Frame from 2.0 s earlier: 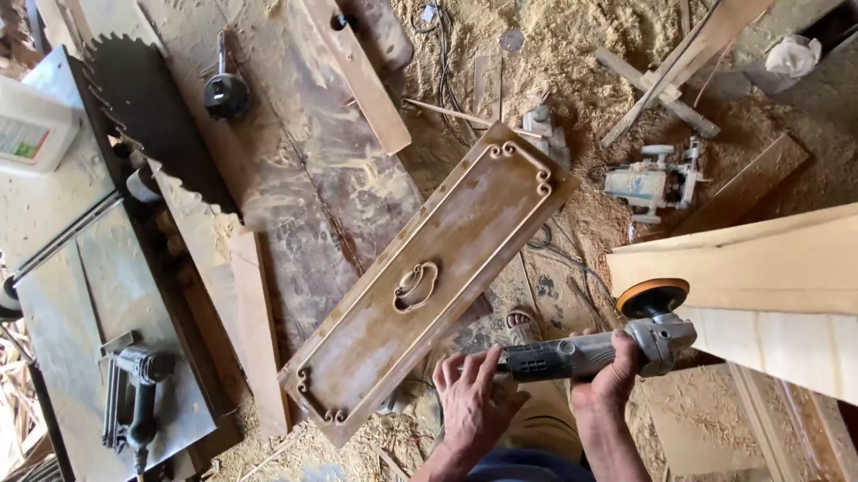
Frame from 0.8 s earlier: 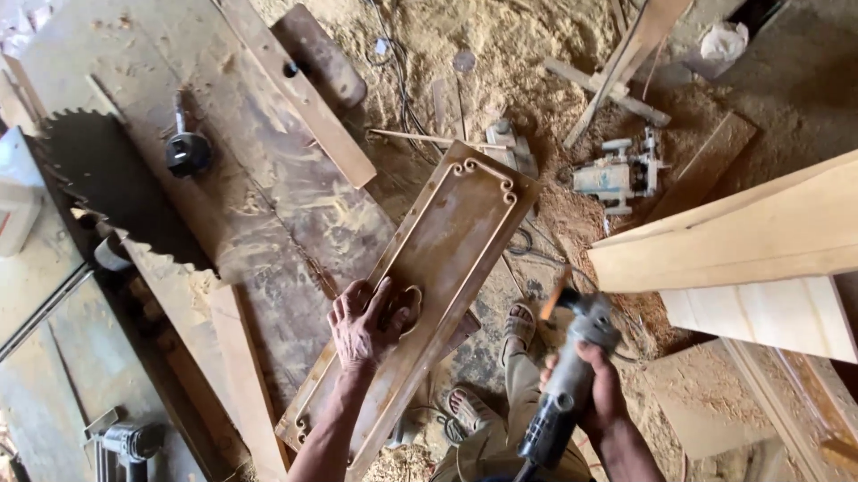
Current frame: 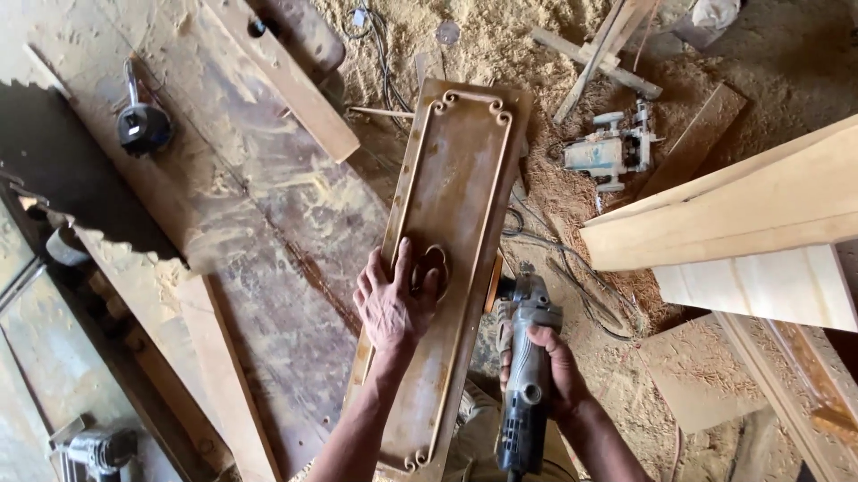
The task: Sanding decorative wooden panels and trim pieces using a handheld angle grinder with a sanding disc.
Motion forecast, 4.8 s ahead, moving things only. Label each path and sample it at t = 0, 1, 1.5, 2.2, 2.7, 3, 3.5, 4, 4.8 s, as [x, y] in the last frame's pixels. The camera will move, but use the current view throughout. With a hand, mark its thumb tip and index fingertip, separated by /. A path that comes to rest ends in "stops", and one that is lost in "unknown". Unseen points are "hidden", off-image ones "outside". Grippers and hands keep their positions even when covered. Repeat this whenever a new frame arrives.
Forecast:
angle grinder with orange sanding disc: [528, 364] [558, 330] [532, 332] [557, 229] [558, 235] [546, 287] [532, 325] [536, 306] [550, 259]
left hand: [431, 274]/[404, 240] [434, 270]/[407, 242] [442, 207]/[389, 191] [441, 212]/[388, 194] stops
right hand: [528, 334]/[506, 332] [562, 300]/[526, 300] [528, 312]/[515, 314] [555, 201]/[534, 209] [557, 210]/[537, 210] [541, 268]/[529, 265] [527, 302]/[511, 299] [532, 284]/[515, 288] [547, 233]/[520, 241]

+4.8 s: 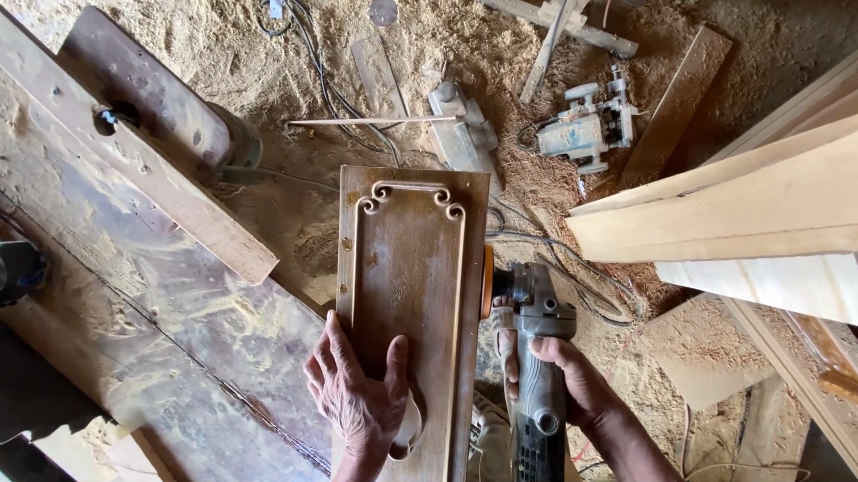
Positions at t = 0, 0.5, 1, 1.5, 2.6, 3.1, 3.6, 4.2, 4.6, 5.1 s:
angle grinder with orange sanding disc: [542, 378] [544, 349] [546, 315] [547, 287] [530, 429] [527, 447] [534, 407] [537, 356] [542, 327] [548, 280]
carved brown wooden panel: [402, 418] [404, 415] [401, 407] [402, 394] [402, 409] [402, 414] [403, 413] [403, 410] stops
right hand: [533, 348]/[501, 345] [535, 322]/[510, 313] [541, 286]/[504, 281] [540, 263]/[524, 264] [521, 413]/[506, 396] [516, 425]/[500, 414] [523, 386]/[509, 370] [527, 334]/[509, 329] [533, 305]/[515, 297] [539, 257]/[520, 254]

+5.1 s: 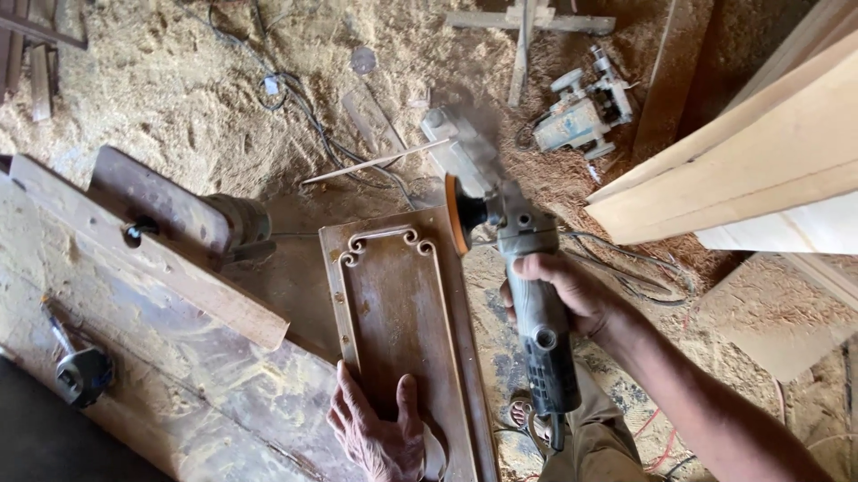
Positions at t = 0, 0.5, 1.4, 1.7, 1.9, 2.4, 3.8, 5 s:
angle grinder with orange sanding disc: [536, 295] [536, 298] [566, 471] outside outside outside outside outside
left hand: [407, 379]/[338, 366] [407, 380]/[340, 365] [403, 380]/[337, 368] [419, 383]/[342, 359] [429, 433]/[363, 401] [434, 445]/[354, 422] [431, 460]/[367, 444] [443, 464]/[374, 440]
right hand: [520, 276]/[506, 273] [516, 276]/[507, 272] [549, 451]/[534, 432] [662, 476]/[629, 464] outside outside outside outside

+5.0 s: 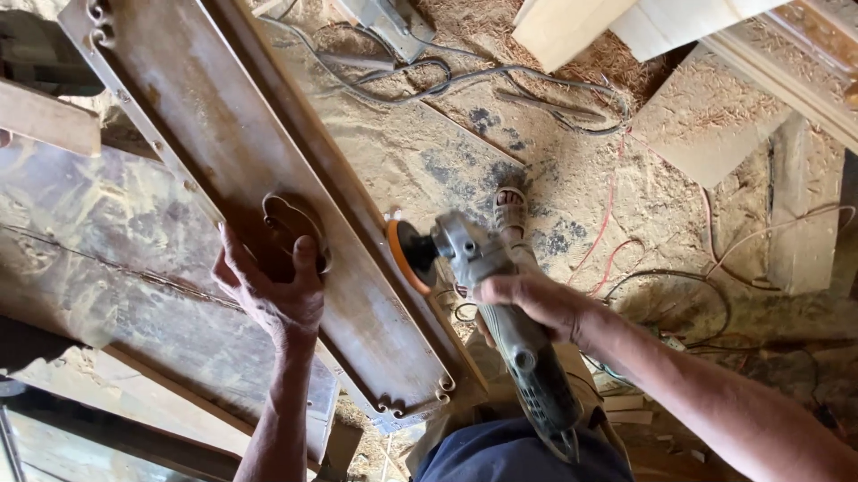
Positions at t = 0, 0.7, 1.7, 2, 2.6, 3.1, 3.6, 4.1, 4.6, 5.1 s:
angle grinder with orange sanding disc: [507, 321] [564, 428] [562, 441] [556, 433] [530, 383] [555, 426] [561, 451] [532, 400] [504, 334] [470, 262]
left hand: [312, 242]/[227, 225] [298, 235]/[216, 225] [294, 232]/[214, 226] [297, 238]/[215, 226] [299, 238]/[217, 225] [297, 239]/[216, 222] [294, 235]/[215, 225] [296, 238]/[216, 224] [300, 238]/[217, 220] [310, 237]/[224, 219]
right hand: [473, 294]/[469, 299] [544, 416]/[533, 407] [544, 427]/[536, 416] [536, 417]/[529, 406] [506, 367]/[498, 350] [537, 420]/[527, 398] [538, 433]/[533, 430] [511, 388]/[504, 377] [478, 315]/[474, 325] [443, 242]/[442, 252]

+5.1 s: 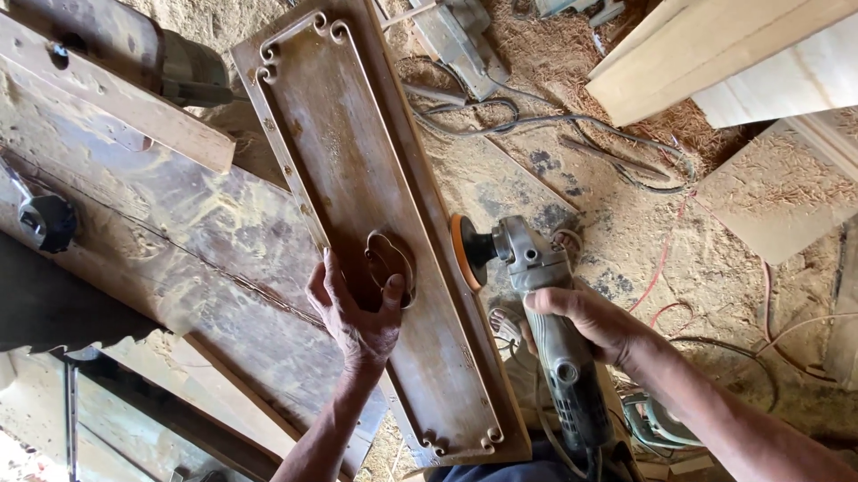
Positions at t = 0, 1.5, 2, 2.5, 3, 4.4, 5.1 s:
angle grinder with orange sanding disc: [552, 329] [570, 388] [560, 329] [532, 265] [525, 246] [591, 468] outside
left hand: [402, 279]/[331, 252] [393, 282]/[324, 254] [397, 282]/[329, 254] [402, 281]/[328, 250] [403, 279]/[331, 251] [387, 285]/[320, 256] [384, 277]/[320, 258]
right hand: [529, 306]/[523, 313] [548, 367]/[536, 363] [538, 305]/[526, 305] [506, 242]/[498, 250] [495, 222]/[489, 231] [573, 449]/[559, 426] outside

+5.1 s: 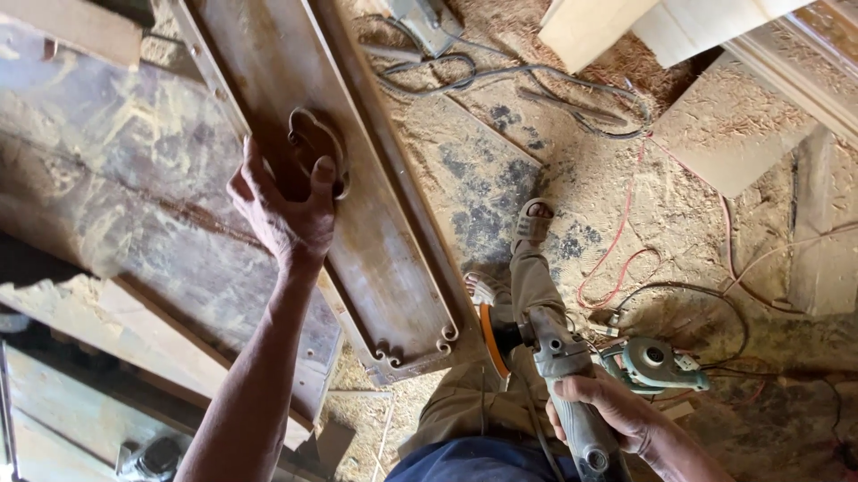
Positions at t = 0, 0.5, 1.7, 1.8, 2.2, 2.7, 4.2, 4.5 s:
angle grinder with orange sanding disc: [578, 412] [558, 360] [472, 133] [468, 119] [447, 66] [433, 33] [430, 4] [450, 53]
right hand: [556, 391]/[551, 388] [536, 343]/[525, 335] [443, 108]/[445, 122] [440, 94]/[441, 107] [418, 40]/[417, 55] outside/[405, 20] outside [422, 25]/[423, 50]

